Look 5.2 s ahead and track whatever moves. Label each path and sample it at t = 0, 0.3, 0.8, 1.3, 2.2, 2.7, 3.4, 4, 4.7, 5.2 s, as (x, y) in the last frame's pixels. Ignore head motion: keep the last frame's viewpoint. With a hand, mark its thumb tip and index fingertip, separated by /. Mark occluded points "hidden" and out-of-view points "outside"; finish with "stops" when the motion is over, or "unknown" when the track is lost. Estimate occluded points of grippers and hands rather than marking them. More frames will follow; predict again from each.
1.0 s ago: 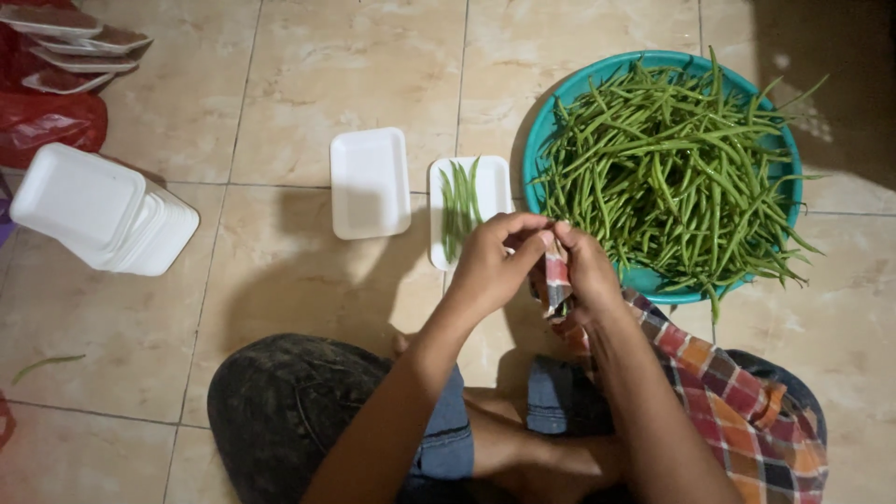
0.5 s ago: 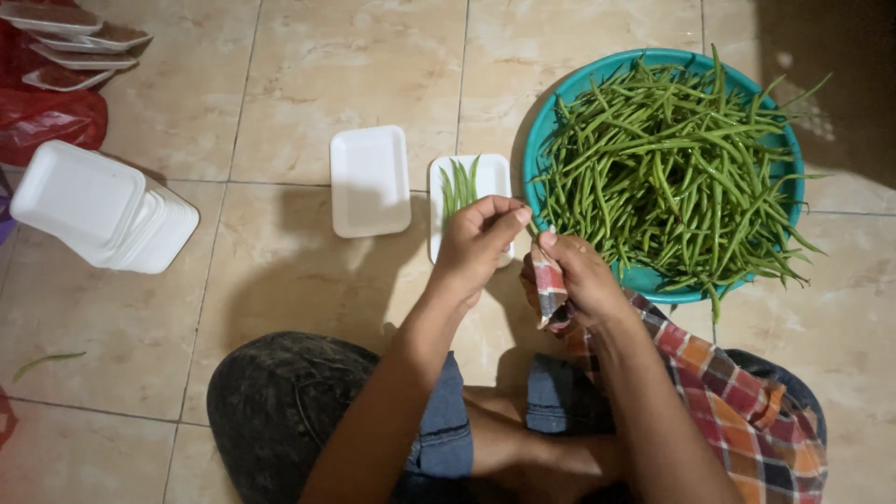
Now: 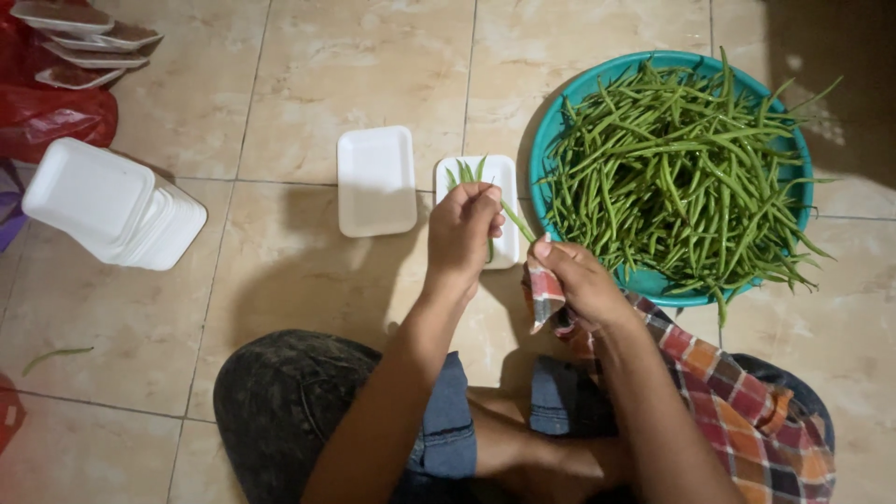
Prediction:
green bean: (517, 221) (524, 205) (532, 214) (543, 226) (561, 247) (461, 190) (464, 201) hidden hidden hidden
left hand: (493, 193)/(496, 193) (477, 196)/(473, 189) (503, 213)/(505, 206) (550, 242)/(548, 236) (551, 262)/(547, 256) (455, 201)/(457, 195) (463, 234)/(467, 236) (530, 230)/(529, 223) (594, 233)/(599, 230) (620, 211)/(592, 231)
right hand: (535, 244)/(544, 277) (551, 235)/(552, 266) (570, 222)/(565, 256) (558, 216)/(537, 226) (594, 210)/(578, 215) (640, 205)/(614, 200) (616, 205)/(588, 214) (500, 327)/(525, 342) (499, 331)/(540, 338) (521, 311)/(560, 324)

